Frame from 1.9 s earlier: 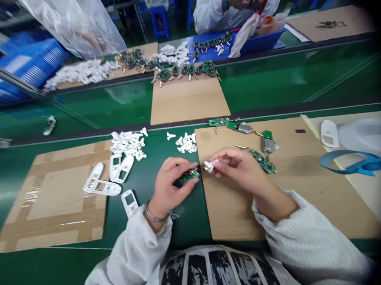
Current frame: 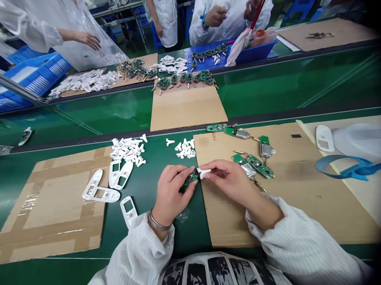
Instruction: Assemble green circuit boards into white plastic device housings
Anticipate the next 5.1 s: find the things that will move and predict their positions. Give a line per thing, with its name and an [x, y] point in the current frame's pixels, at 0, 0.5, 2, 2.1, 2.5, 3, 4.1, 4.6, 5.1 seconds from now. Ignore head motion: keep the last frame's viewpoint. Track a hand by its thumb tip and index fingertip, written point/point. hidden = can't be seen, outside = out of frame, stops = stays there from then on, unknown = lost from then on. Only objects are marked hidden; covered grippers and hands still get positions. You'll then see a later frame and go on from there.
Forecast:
green circuit board: [190, 179] [192, 183] [190, 187] [186, 190] [185, 194] [181, 195] [192, 180] [199, 168] [197, 194]
small white plastic tip: [204, 173] [204, 175] [198, 182] [196, 181] [196, 188] [196, 185] [209, 174] [216, 172] [211, 184]
white plastic housing: [105, 194] [105, 194] [105, 194] [105, 194] [105, 194] [105, 194] [132, 179] [188, 173] [190, 190]
right hand: [202, 173]/[199, 170] [203, 176]/[199, 174] [199, 184]/[190, 180] [197, 185]/[186, 182] [191, 198]/[183, 189] [194, 189]/[186, 185] [202, 180]/[194, 171] [209, 174]/[200, 164] [211, 189]/[199, 181]

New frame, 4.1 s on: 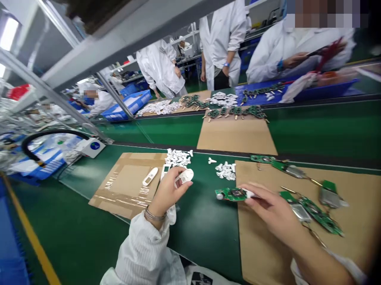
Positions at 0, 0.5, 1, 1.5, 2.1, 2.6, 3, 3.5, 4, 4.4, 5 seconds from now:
green circuit board: [232, 194] [241, 185] [235, 208] [238, 205] [238, 202] [237, 200] [235, 199] [226, 192] [231, 194] [219, 190] hidden
small white plastic tip: [249, 194] [257, 192] [250, 203] [250, 203] [252, 199] [246, 215] [239, 195] [217, 177] [220, 183] [209, 176] [219, 175]
white plastic housing: [183, 178] [231, 185] [228, 204] [236, 207] [242, 200] [240, 211] [236, 197] [225, 191] [230, 193] [220, 192] [223, 193]
left hand: [190, 183]/[188, 173] [238, 195]/[225, 172] [233, 194]/[244, 201] [245, 205]/[247, 211] [245, 210]/[253, 200] [236, 218]/[246, 207] [236, 195]/[244, 193] [220, 178]/[223, 182] [225, 185]/[229, 184] [211, 175]/[214, 178] [220, 179]/[226, 180]
right hand: [242, 196]/[235, 189] [250, 192]/[242, 182] [250, 208]/[239, 197] [251, 206]/[240, 196] [251, 202]/[250, 202] [247, 214]/[244, 211] [247, 198]/[242, 203] [224, 204]/[224, 197] [228, 203]/[238, 206] [234, 205]/[224, 193] [237, 190]/[238, 195]

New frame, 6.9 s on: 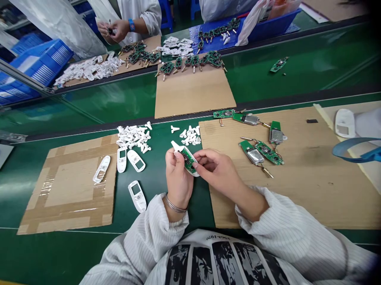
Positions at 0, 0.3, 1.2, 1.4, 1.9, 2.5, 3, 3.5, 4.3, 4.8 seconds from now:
green circuit board: [189, 162] [189, 155] [199, 153] [198, 155] [146, 97] [140, 94] [103, 79] stops
small white plastic tip: [177, 147] [179, 143] [184, 142] [184, 145] [135, 88] [123, 83] [95, 74] stops
white plastic housing: [189, 162] [191, 156] [199, 154] [199, 156] [148, 99] [140, 95] [103, 81] stops
green circuit board: [246, 118] [246, 118] [246, 118] [246, 118] [246, 118] [246, 118] [246, 118] [248, 118] [204, 145] [192, 152]
left hand: [179, 150]/[181, 153] [193, 155]/[184, 148] [191, 156]/[182, 147] [191, 158]/[182, 149] [146, 96]/[146, 95] [138, 88]/[135, 87] [187, 181]/[192, 163] [163, 181]/[162, 171] [171, 162]/[175, 158] [190, 154]/[194, 145]
right hand: [194, 164]/[191, 160] [196, 161]/[193, 157] [195, 162]/[199, 154] [195, 163]/[199, 155] [211, 164]/[208, 151] [214, 162]/[205, 160] [221, 130]/[216, 134] [214, 121]/[208, 119] [212, 147]/[205, 130] [202, 149]/[201, 140]

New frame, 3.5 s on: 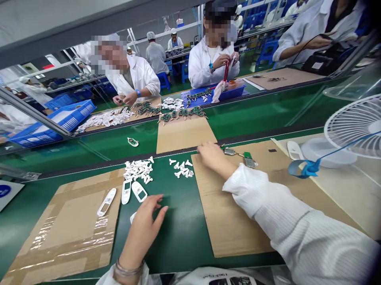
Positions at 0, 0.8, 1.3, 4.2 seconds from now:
green circuit board: [227, 150] [194, 172] [187, 179] [178, 176]
left hand: [164, 207]/[163, 198] [170, 187]/[173, 184] [184, 180]/[186, 173] [178, 175]/[175, 167]
right hand: [202, 154]/[198, 153] [195, 171]/[191, 161] [192, 175]/[192, 169] unknown

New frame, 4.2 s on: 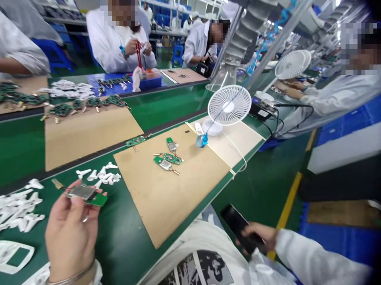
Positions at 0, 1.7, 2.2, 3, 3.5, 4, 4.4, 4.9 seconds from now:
green circuit board: [85, 194] [81, 195] [77, 198] [73, 198] [90, 195] [89, 194] [71, 199] [53, 204]
left hand: [83, 191]/[78, 182] [73, 194]/[77, 184] [60, 196]/[72, 185] [60, 203]/[63, 180] [87, 199]/[84, 186] [87, 197]/[88, 184] [73, 189]/[77, 190] [60, 196]/[62, 194]

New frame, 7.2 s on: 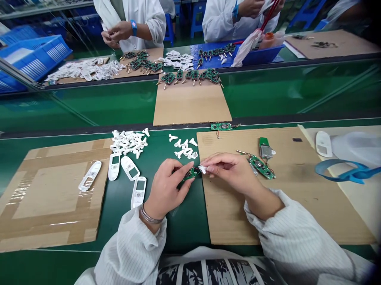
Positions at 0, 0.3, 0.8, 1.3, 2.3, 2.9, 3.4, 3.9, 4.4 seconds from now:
green circuit board: [191, 173] [188, 173] [191, 173] [193, 175] [195, 168] [191, 207] [194, 205] [192, 199] [197, 233]
small white plastic tip: [202, 169] [201, 170] [200, 170] [200, 172] [213, 165] [208, 194] [207, 196] [206, 189] [208, 233]
white plastic housing: [139, 193] [139, 193] [139, 193] [139, 193] [139, 193] [178, 197] [191, 208] [195, 196] [201, 229]
left hand: [190, 176]/[194, 163] [189, 176]/[193, 163] [190, 175]/[192, 162] [194, 180]/[197, 165] [133, 174]/[130, 175] [176, 186]/[188, 181] [200, 203]/[204, 197] [198, 204]/[207, 188] [196, 234]/[204, 218]
right hand: [205, 169]/[204, 166] [202, 172]/[203, 168] [203, 169]/[201, 171] [201, 171]/[201, 172] [206, 171]/[200, 162] [207, 199]/[194, 193] [207, 198]/[195, 193] [203, 194]/[200, 178] [212, 236]/[205, 227]

